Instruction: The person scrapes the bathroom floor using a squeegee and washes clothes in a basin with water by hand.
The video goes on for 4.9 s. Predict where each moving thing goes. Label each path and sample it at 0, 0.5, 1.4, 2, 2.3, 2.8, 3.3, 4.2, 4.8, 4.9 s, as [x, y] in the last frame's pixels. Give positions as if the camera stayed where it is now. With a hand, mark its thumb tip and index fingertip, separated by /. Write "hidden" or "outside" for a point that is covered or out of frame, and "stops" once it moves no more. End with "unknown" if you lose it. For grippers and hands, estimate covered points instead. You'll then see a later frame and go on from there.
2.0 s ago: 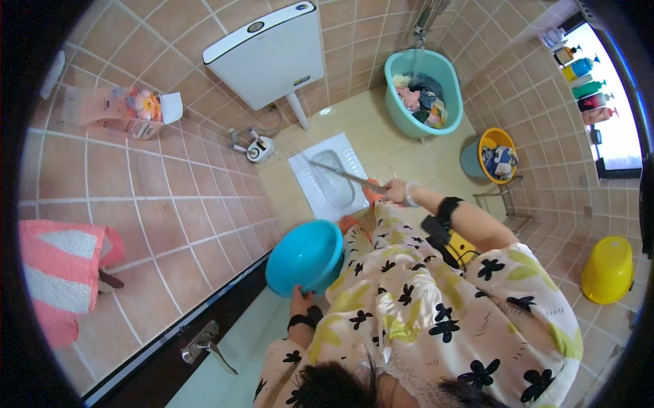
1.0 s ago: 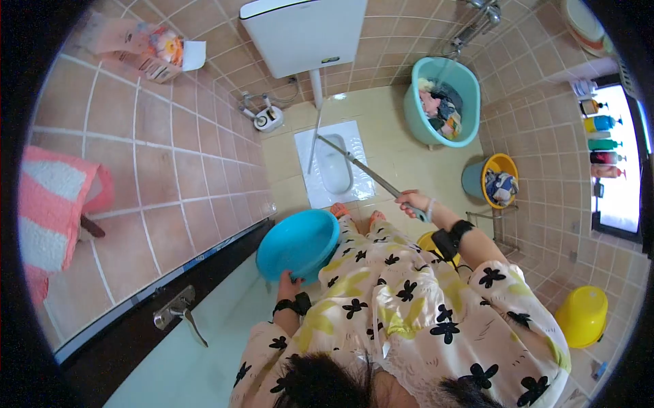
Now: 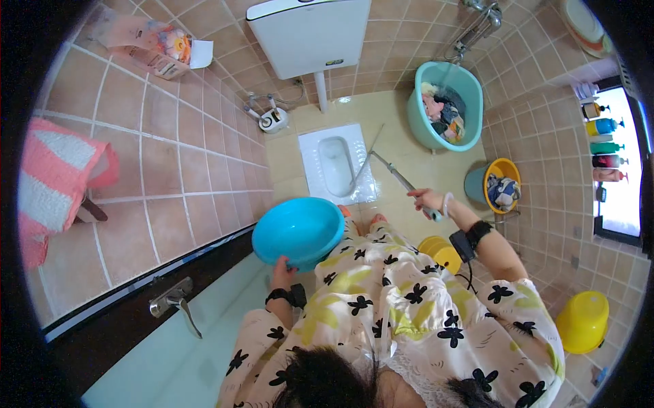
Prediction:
long-handled floor squeegee: [396, 174] [318, 137] [257, 103] stops
round blue basin: [298, 234] [296, 257] [296, 234] [332, 188] [371, 178] [397, 168] [390, 158] stops
yellow plastic stool: [440, 255] [440, 255] [440, 255] [440, 255] [440, 255] [440, 255] [440, 255] [440, 255] [431, 244] [428, 243]
left hand: [293, 265]/[288, 260] [299, 287]/[296, 288] [292, 267]/[288, 259] [321, 193]/[318, 195] [360, 181]/[356, 186] [393, 173]/[389, 169] [400, 179]/[399, 181] [428, 243]/[425, 247] [408, 209]/[406, 214] [407, 208]/[405, 213]
right hand: [415, 204]/[408, 196] [295, 137]/[301, 141] [464, 165]/[462, 171] [458, 314]/[454, 317] [492, 263]/[489, 264] [492, 198]/[488, 197] [475, 226]/[473, 228] [492, 240]/[490, 243] [459, 219]/[458, 219] [457, 215]/[456, 215]

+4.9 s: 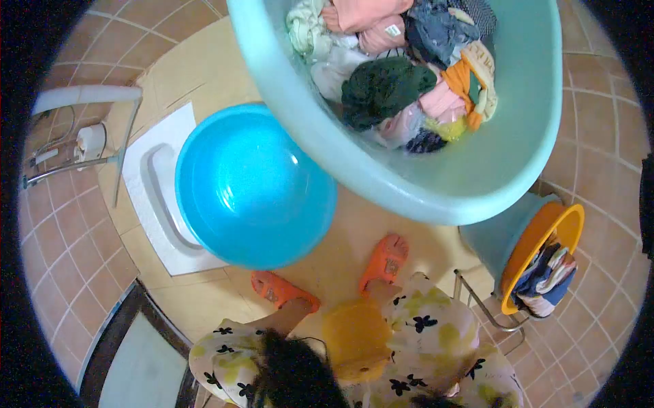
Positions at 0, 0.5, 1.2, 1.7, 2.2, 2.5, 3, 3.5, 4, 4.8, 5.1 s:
yellow plastic stool: [357, 342] [346, 329] stops
pale yellow garment: outside outside outside outside outside outside outside outside outside [417, 94] [385, 89]
left hand: [248, 388]/[248, 391] [247, 368]/[247, 374] [261, 396]/[259, 394] outside [319, 93]/[271, 89] [312, 87]/[265, 95] [311, 80]/[265, 87] [308, 78]/[263, 86] [311, 77]/[267, 87] [307, 81]/[265, 87] [306, 80]/[265, 83]
right hand: [427, 296]/[426, 292] [443, 234]/[442, 227] [470, 229]/[477, 203] [462, 232]/[474, 198] [453, 270]/[464, 185] [426, 88]/outside [325, 24]/outside [324, 36]/[332, 23] outside [469, 145]/[460, 119] [421, 111]/[425, 88]

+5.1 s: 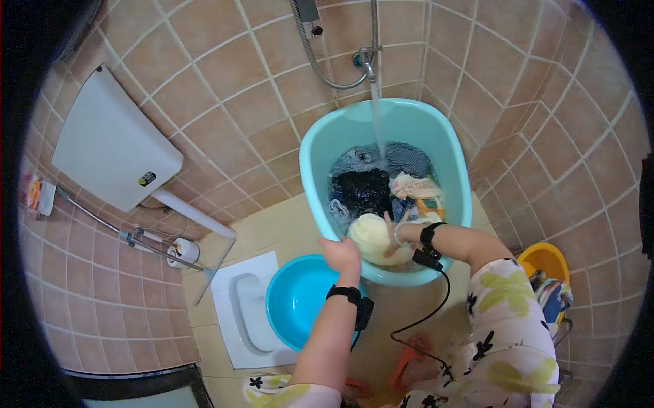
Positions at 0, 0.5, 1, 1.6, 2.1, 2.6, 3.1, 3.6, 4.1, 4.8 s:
pale yellow garment: [374, 238] [374, 234] [361, 235] stops
navy checkered garment: [407, 159] [407, 159] [410, 163] [395, 198] [401, 205] [401, 205] [401, 205] [396, 192] [391, 210] [391, 210]
black garment: [362, 191] [362, 191] [362, 191] [377, 253] [347, 248] stops
left hand: [341, 239]/[328, 240] [343, 239]/[329, 240] [342, 238]/[329, 241] [342, 239]/[329, 240] [342, 242]/[328, 242] [343, 241]/[329, 241] [340, 241]/[319, 224] [413, 252]/[425, 218] [413, 277]/[403, 255] [386, 283]/[391, 258]
right hand: [397, 243]/[400, 231] [383, 234]/[387, 230] [380, 188]/[382, 165] [400, 261]/[404, 252] [416, 272]/[427, 269] [419, 272]/[429, 268] [420, 271]/[429, 266] [421, 272]/[429, 265] [421, 272]/[430, 266] [425, 272]/[429, 261]

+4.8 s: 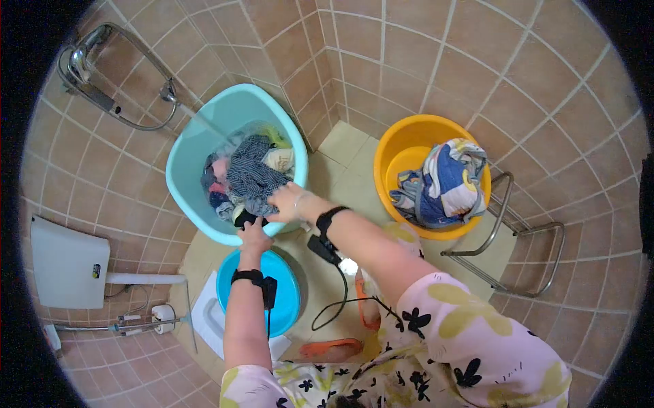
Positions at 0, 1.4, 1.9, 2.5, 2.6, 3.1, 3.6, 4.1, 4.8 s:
round blue basin: [266, 294] [266, 294] [266, 294] [266, 294] [266, 294] [258, 289] [234, 302] outside outside
left hand: [270, 241]/[262, 219] [232, 256]/[238, 245] [233, 256]/[240, 243] [232, 258]/[239, 244] [231, 259]/[238, 244] [275, 297]/[254, 292] [219, 322]/[217, 318] outside outside
right hand: [272, 214]/[276, 203] [290, 184]/[299, 179] [286, 183]/[296, 178] [285, 183]/[295, 178] [285, 183]/[295, 178] [289, 181]/[296, 175] [281, 188]/[293, 190] [281, 184]/[285, 172] [273, 199]/[275, 189]

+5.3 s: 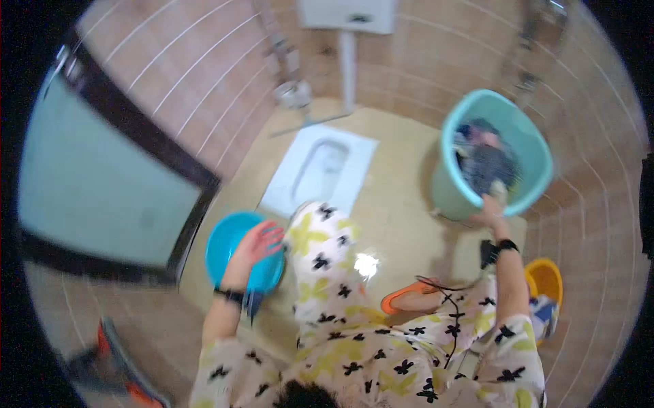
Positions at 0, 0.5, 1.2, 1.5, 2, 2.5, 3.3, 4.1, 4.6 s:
left hand: [269, 227]/[273, 228] [524, 187]/[526, 188] [466, 200]/[469, 187] [470, 196]/[471, 186] [470, 197]/[475, 189] [463, 203]/[470, 192] stops
right hand: [472, 218]/[483, 200] [482, 214]/[485, 201] stops

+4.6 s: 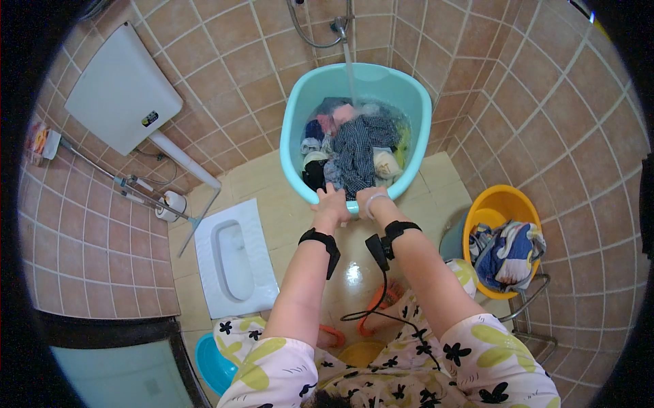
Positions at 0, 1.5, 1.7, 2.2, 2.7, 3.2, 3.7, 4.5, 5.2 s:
cream garment with lettering: [385, 163] [385, 163] [385, 163] [382, 162] [377, 181] [388, 89] [346, 141] stops
light pink garment: hidden hidden hidden hidden hidden hidden hidden [382, 165] [338, 165]
orange garment: hidden hidden hidden hidden hidden [381, 135] [342, 138] stops
right hand: [366, 212]/[365, 205] [365, 211]/[365, 205] [365, 211]/[365, 204] [368, 163]/[365, 153] [373, 188]/[375, 178] [384, 84]/[385, 77] [374, 155]/[373, 149] [379, 140]/[386, 140] [365, 186]/[364, 170]

